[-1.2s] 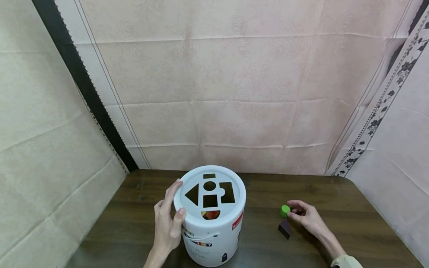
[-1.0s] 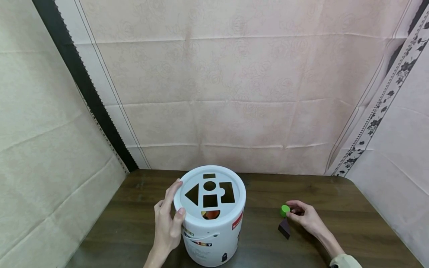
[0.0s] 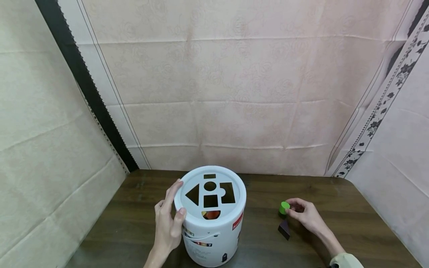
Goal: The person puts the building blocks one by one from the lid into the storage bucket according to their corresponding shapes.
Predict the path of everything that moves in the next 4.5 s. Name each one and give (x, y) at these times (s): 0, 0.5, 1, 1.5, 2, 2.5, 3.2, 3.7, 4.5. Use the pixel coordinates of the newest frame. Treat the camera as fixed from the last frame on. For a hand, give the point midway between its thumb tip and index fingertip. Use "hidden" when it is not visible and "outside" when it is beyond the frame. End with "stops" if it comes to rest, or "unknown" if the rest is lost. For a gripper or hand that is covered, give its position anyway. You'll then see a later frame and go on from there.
green cylinder block: (284, 208) (282, 201) (274, 192) (269, 188) (261, 183) (254, 177) (236, 175) (229, 176) (215, 179)
right hand: (284, 207) (282, 200) (274, 192) (268, 187) (261, 183) (254, 177) (237, 175) (229, 176) (215, 178)

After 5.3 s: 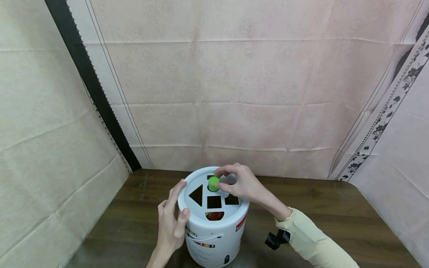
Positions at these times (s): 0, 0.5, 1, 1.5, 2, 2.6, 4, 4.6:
right hand: (214, 181) (242, 171) (276, 185) (293, 197) (298, 206) (300, 218) (292, 227) (289, 227)

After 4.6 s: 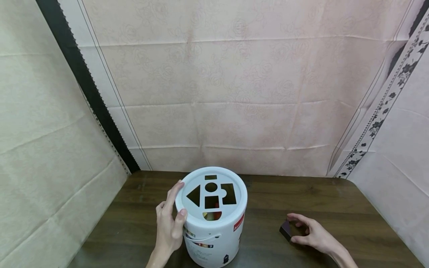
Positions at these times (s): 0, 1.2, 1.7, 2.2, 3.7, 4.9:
dark purple triangular block: (286, 230) (285, 227) (284, 223) (283, 217) (274, 195) (260, 185)
right hand: (288, 226) (286, 223) (285, 220) (283, 214) (276, 193) (262, 183)

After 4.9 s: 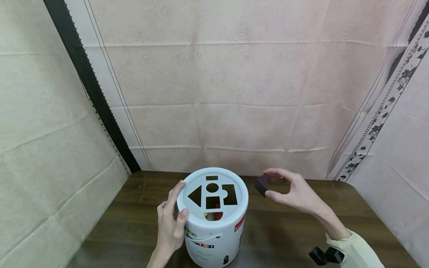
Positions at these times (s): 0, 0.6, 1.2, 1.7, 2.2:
dark purple triangular block: (262, 185) (246, 183) (229, 184) (214, 185) (201, 188)
right hand: (263, 184) (248, 182) (232, 183) (218, 184) (204, 187)

